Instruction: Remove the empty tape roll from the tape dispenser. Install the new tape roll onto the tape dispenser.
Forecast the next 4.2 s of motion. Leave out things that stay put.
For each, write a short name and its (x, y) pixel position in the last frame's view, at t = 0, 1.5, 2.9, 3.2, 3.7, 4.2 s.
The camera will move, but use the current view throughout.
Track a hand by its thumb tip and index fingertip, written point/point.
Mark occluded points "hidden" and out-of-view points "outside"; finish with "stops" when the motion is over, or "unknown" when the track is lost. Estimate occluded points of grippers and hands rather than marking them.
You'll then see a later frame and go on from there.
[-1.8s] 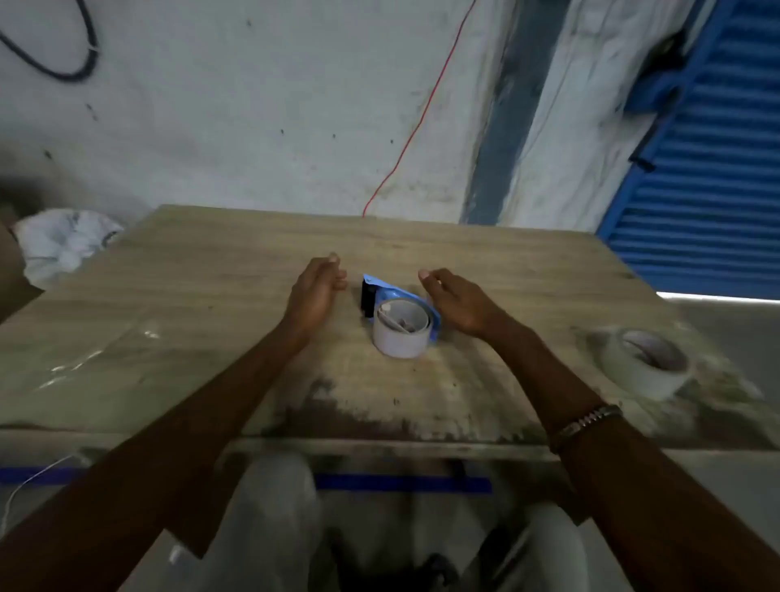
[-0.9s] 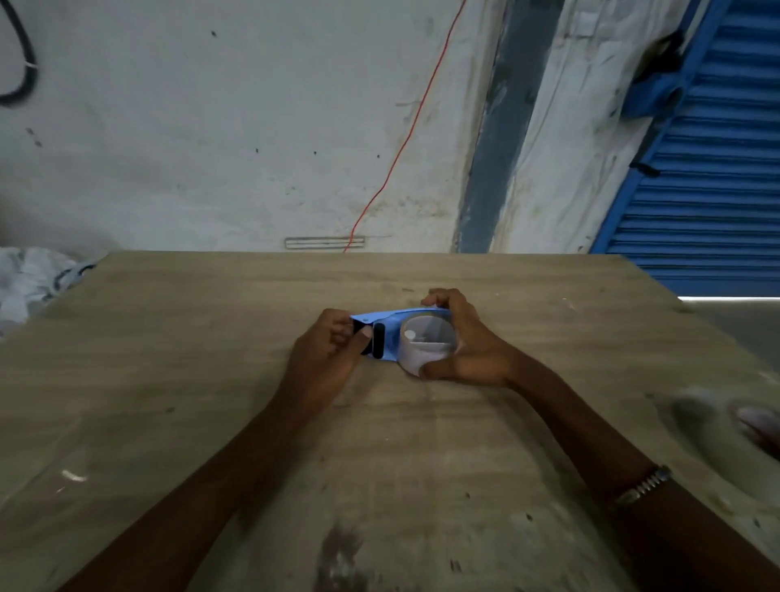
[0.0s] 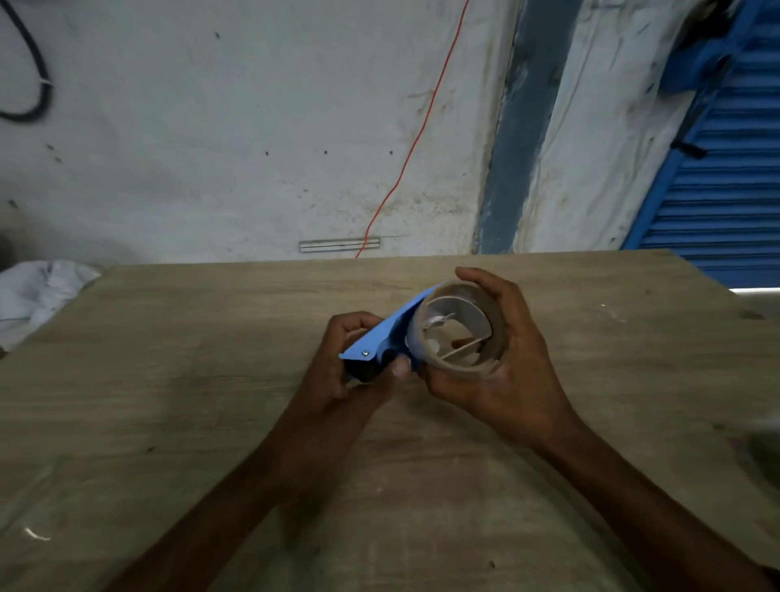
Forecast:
blue tape dispenser: (392, 336) (322, 330) (406, 364) (458, 402) (456, 414) (391, 375)
empty white cardboard tape core: (458, 330) (375, 334) (609, 351) (617, 355) stops
full roll of clear tape: outside outside outside outside outside (570, 424)
left hand: (412, 372)/(394, 340) (314, 316)/(356, 332) (428, 385)/(416, 356) (489, 452)/(470, 398) (472, 464)/(459, 397) (404, 373)/(412, 376)
right hand: (425, 372)/(464, 278) (391, 369)/(422, 344) (634, 324)/(649, 307) (749, 354)/(742, 327) outside (561, 362)/(518, 332)

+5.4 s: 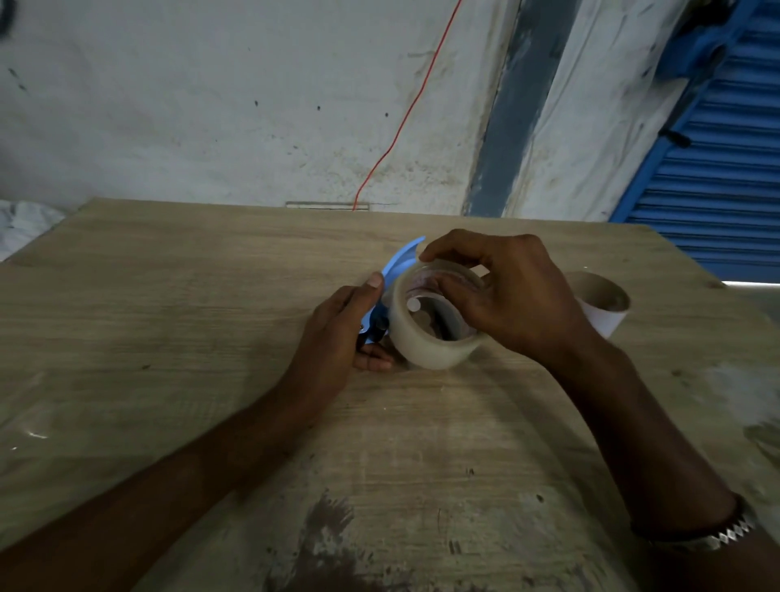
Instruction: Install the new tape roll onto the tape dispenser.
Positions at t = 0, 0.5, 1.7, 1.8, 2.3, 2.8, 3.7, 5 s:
blue tape dispenser: (386, 295) (378, 287) (371, 277) (372, 276) (371, 272) (360, 269) (368, 281) (367, 287)
full roll of clear tape: (436, 315) (435, 307) (425, 293) (427, 291) (426, 289) (419, 283) (424, 296) (419, 317)
left hand: (372, 279)/(390, 298) (359, 273)/(378, 289) (364, 275)/(375, 290) (366, 276)/(377, 290) (376, 277)/(381, 285) (367, 269)/(375, 292) (361, 263)/(382, 289) (361, 262)/(382, 302)
right hand: (439, 277)/(426, 254) (445, 259)/(431, 239) (452, 255)/(432, 234) (456, 253)/(434, 230) (443, 260)/(415, 237) (394, 346)/(395, 224) (422, 358)/(397, 247) (424, 372)/(399, 263)

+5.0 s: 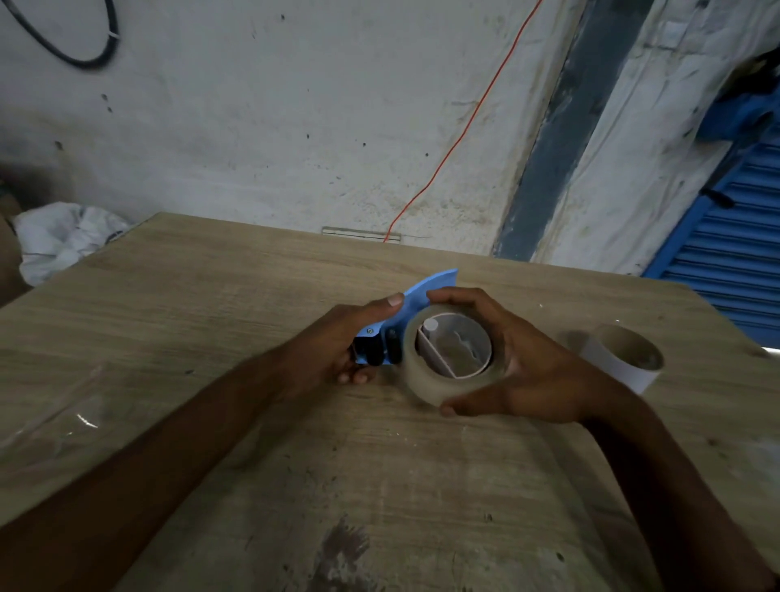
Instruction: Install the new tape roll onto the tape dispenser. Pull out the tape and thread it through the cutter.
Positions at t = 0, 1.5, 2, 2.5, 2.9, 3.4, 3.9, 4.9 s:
blue tape dispenser: (402, 320) (448, 269) (452, 260) (448, 272) (439, 293) (436, 291) (432, 291) (419, 327)
full roll of clear tape: (451, 354) (470, 320) (470, 309) (467, 320) (469, 338) (470, 336) (465, 338) (456, 368)
left hand: (399, 296)/(414, 335) (414, 322)/(409, 321) (430, 342)/(414, 325) (407, 328)/(405, 326) (357, 260)/(353, 261) (419, 341)/(407, 338) (408, 354)/(398, 341) (410, 371)/(399, 362)
right hand: (450, 409)/(435, 300) (446, 369)/(467, 288) (440, 363)/(466, 286) (444, 361)/(466, 291) (460, 379)/(460, 308) (464, 380)/(464, 306) (457, 393)/(462, 287) (450, 421)/(446, 326)

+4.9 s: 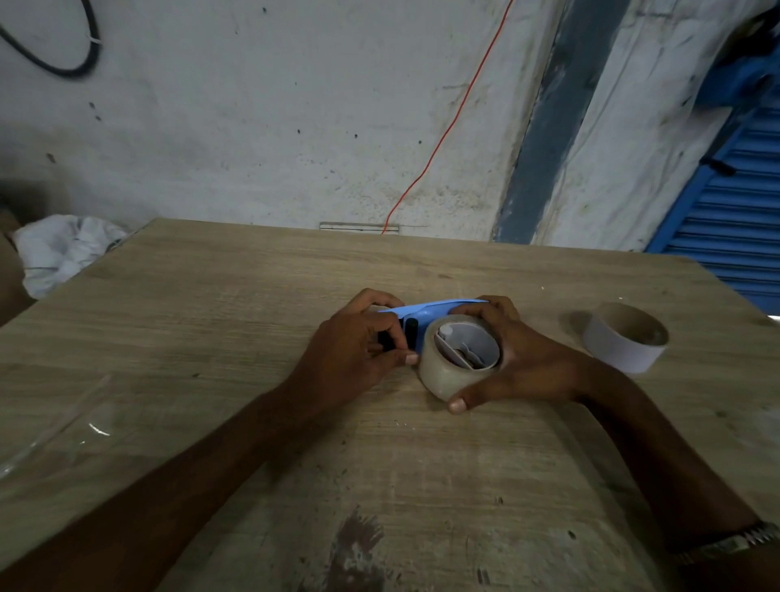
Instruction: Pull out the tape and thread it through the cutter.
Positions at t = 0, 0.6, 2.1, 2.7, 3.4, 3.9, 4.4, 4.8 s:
left hand: (414, 362)/(403, 354) (420, 359)/(404, 353) (414, 349)/(404, 347) (419, 342)/(409, 337) (427, 310)/(419, 305) (400, 321)/(393, 318) (389, 335)/(378, 334) (382, 343)/(371, 341)
right hand: (456, 409)/(447, 315) (451, 388)/(449, 314) (462, 385)/(453, 313) (470, 388)/(461, 309) (467, 398)/(462, 314) (463, 394)/(460, 316) stops

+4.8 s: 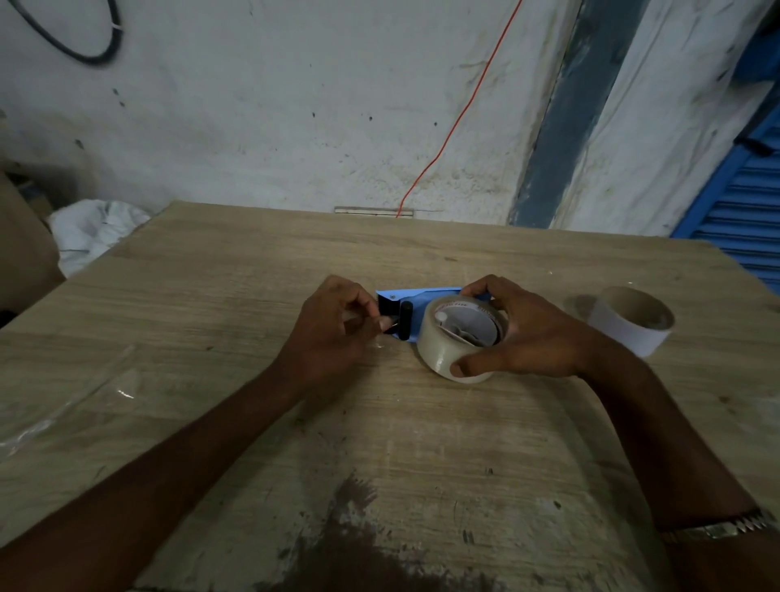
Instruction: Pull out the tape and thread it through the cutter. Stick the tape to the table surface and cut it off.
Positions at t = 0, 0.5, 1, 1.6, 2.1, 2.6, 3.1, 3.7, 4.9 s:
blue tape dispenser: (417, 306) (421, 306) (423, 310) (421, 309) (429, 316) (430, 314) (439, 259) (403, 293) (423, 337)
full roll of clear tape: (462, 338) (465, 335) (470, 331) (463, 332) (474, 340) (474, 339) (473, 290) (421, 329) (448, 373)
left hand: (384, 322)/(373, 319) (382, 324)/(370, 321) (375, 328)/(361, 320) (376, 321)/(365, 316) (360, 333)/(337, 321) (357, 318)/(346, 312) (381, 277)/(413, 345) (353, 274)/(364, 262) (307, 244)/(311, 244)
right hand: (456, 369)/(455, 295) (458, 386)/(458, 273) (469, 381)/(458, 290) (445, 375)/(451, 278) (471, 383)/(458, 301) (464, 378)/(457, 296) (444, 330)/(477, 240) (394, 369)/(419, 252) (414, 299)/(435, 344)

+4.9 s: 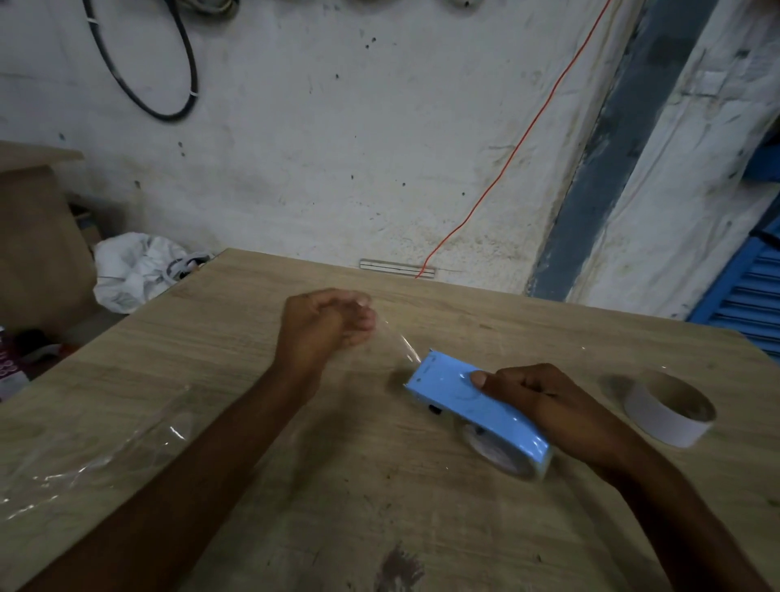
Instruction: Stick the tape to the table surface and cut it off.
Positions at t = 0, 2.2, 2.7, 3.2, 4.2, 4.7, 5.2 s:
blue tape dispenser: (475, 409) hidden hidden outside (491, 364) (461, 423) (451, 381)
full roll of clear tape: (500, 448) hidden hidden outside (510, 414) (513, 453) (496, 397)
left hand: (365, 306)/(368, 306) (501, 476)/(474, 394) (502, 479)/(477, 432) (420, 388)/(414, 385) (467, 372)/(461, 365) (477, 405)/(476, 416) (458, 382)/(470, 363)

